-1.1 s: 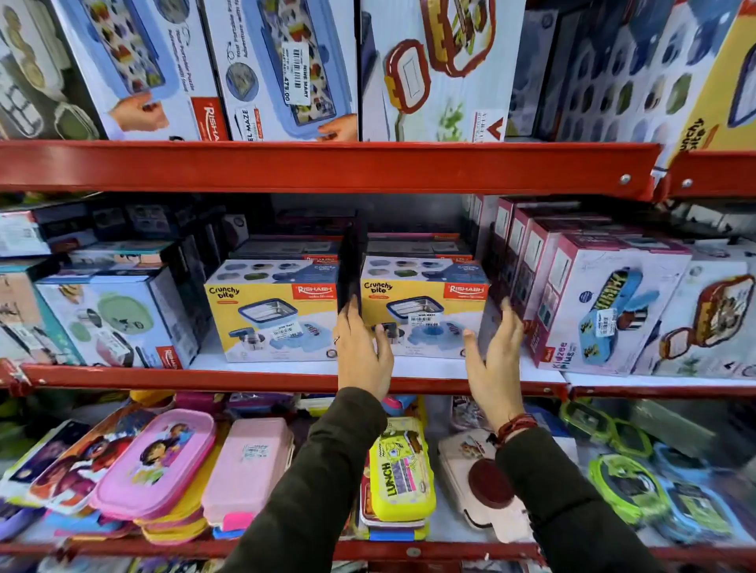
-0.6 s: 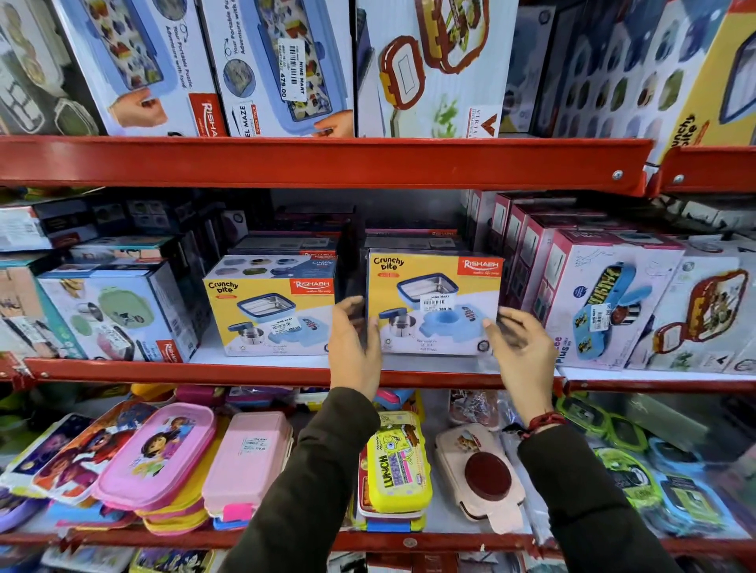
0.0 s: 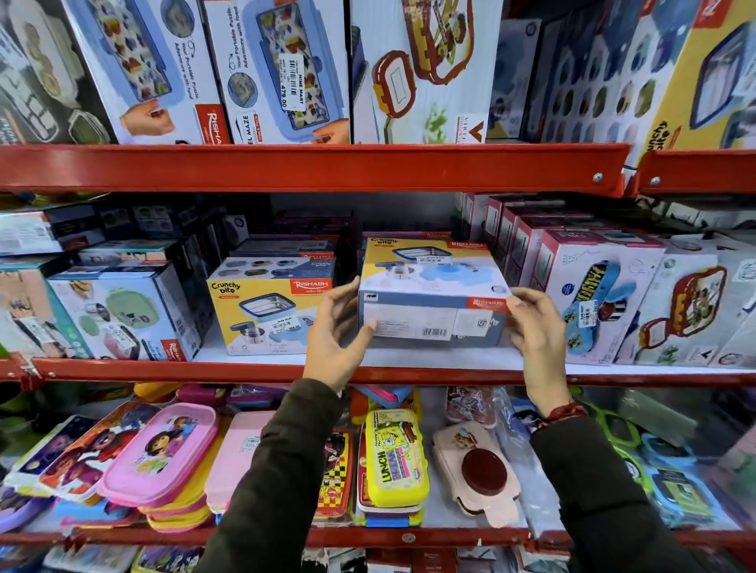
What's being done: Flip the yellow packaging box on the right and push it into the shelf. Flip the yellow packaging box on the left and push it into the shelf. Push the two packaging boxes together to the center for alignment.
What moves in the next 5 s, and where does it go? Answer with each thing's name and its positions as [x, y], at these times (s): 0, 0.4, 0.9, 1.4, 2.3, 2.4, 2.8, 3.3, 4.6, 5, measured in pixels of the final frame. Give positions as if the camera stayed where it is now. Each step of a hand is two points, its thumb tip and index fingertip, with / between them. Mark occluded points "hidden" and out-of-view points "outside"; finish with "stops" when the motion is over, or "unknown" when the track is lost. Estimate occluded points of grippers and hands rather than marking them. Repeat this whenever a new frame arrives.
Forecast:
yellow and dark Crunchy Bite box: [433, 293] [431, 294] [420, 303] stops
yellow and dark Crunchy Bite box: [274, 306] [274, 306] [274, 306] [274, 306] [274, 306] [275, 306] [273, 295] [262, 310] [270, 308] [262, 318]
left hand: [375, 324]/[360, 289] [368, 298]/[360, 266] [361, 295]/[357, 283] [356, 325]/[347, 304] [221, 322]/[209, 300] [226, 328]/[213, 307] [208, 341]/[191, 294] [173, 303]/[180, 293] [181, 291]/[214, 282] [169, 303]/[199, 288]
right hand: [510, 301]/[507, 294] [479, 315]/[492, 284] [463, 326]/[476, 296] [458, 334]/[478, 302] [329, 322]/[335, 309] [329, 325]/[334, 311] [342, 336]/[329, 312] [322, 326]/[327, 302] [319, 303]/[329, 288] [330, 315]/[323, 296]

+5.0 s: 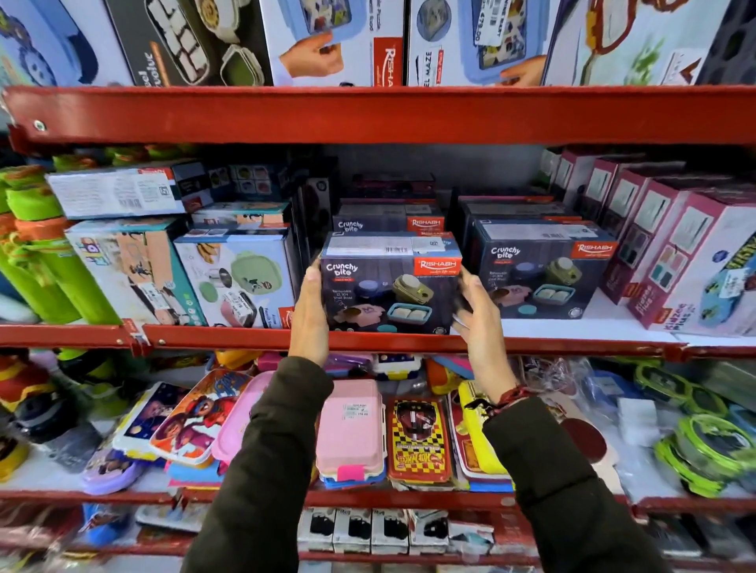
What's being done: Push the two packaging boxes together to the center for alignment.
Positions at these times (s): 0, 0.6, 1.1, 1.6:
left hand: [313, 267]/[331, 253] [350, 298]/[344, 278] [510, 266]/[478, 255] [501, 274]/[483, 265]
right hand: [471, 281]/[457, 262] [517, 301]/[515, 281] [631, 276]/[626, 265] [636, 282]/[605, 272]

